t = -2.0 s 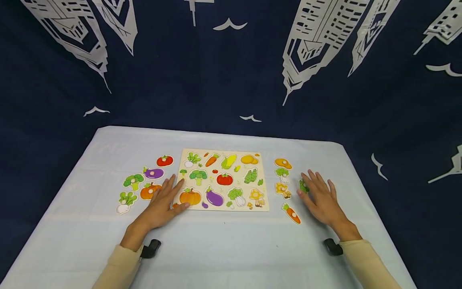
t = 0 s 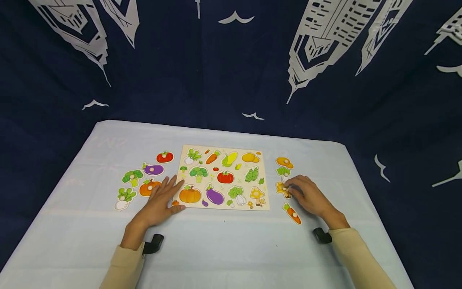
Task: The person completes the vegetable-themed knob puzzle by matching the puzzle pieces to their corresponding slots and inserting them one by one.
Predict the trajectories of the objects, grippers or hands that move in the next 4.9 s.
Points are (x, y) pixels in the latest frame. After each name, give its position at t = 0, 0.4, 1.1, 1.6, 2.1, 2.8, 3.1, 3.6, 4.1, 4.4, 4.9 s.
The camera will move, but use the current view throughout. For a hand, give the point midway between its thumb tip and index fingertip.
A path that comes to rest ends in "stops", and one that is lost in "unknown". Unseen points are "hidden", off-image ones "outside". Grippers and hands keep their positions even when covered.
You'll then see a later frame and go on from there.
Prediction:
right hand: (292, 188) (291, 187) (290, 188) (288, 190) (286, 190) (287, 190) (288, 191) (285, 188) (282, 188) stops

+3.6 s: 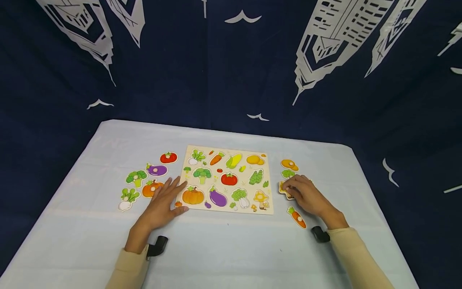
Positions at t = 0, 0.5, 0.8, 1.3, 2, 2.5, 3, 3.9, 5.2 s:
yellow mushroom puzzle piece: (286, 189) (283, 189) (282, 191) (280, 193) (270, 196) (267, 197) (263, 199) stops
right hand: (290, 191) (287, 191) (286, 192) (285, 194) (275, 195) (271, 198) (267, 201) (263, 202) (280, 199)

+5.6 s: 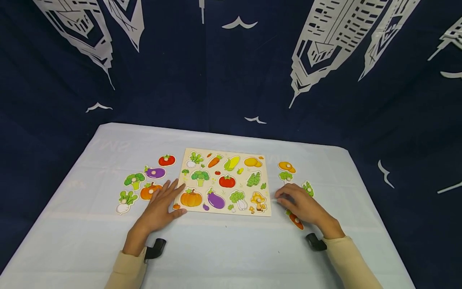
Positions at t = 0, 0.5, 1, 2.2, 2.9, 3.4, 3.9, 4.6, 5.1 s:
green and white cabbage puzzle piece: (286, 178) (286, 178) (286, 178) (286, 179) (286, 180) (286, 181) (285, 181) (274, 180) (262, 184)
right hand: (281, 200) (287, 190) (291, 185) (293, 181) (292, 182) (292, 183) (291, 184) (279, 184) (268, 187)

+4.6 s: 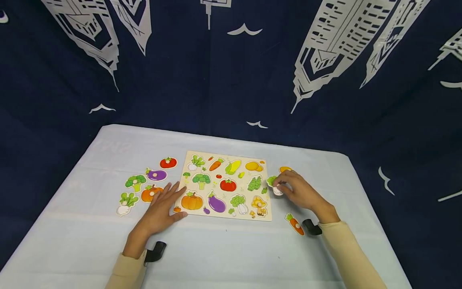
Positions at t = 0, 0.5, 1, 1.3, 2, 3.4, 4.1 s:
green and white cabbage puzzle piece: (275, 185) (263, 188) (257, 192) (253, 194) (244, 200) (241, 204) (239, 204)
right hand: (280, 188) (269, 192) (262, 195) (257, 196) (250, 201) (245, 206) (243, 208)

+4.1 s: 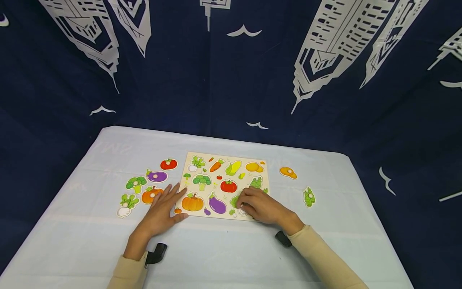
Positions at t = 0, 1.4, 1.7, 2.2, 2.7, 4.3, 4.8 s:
right hand: (244, 209) (267, 192) (271, 192) (283, 188) (300, 188) (314, 198) (313, 197)

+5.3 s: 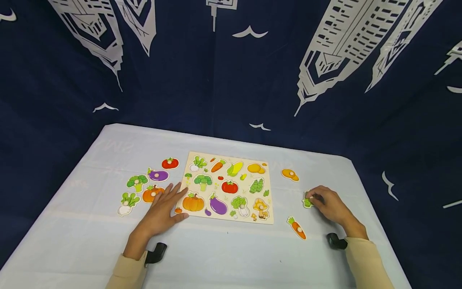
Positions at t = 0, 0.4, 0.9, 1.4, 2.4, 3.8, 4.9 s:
green pea pod puzzle piece: (308, 200) (304, 198) (297, 196) (293, 195) (278, 188) (256, 187) (256, 186)
right hand: (314, 199) (311, 198) (304, 196) (299, 194) (284, 187) (261, 186) (259, 186)

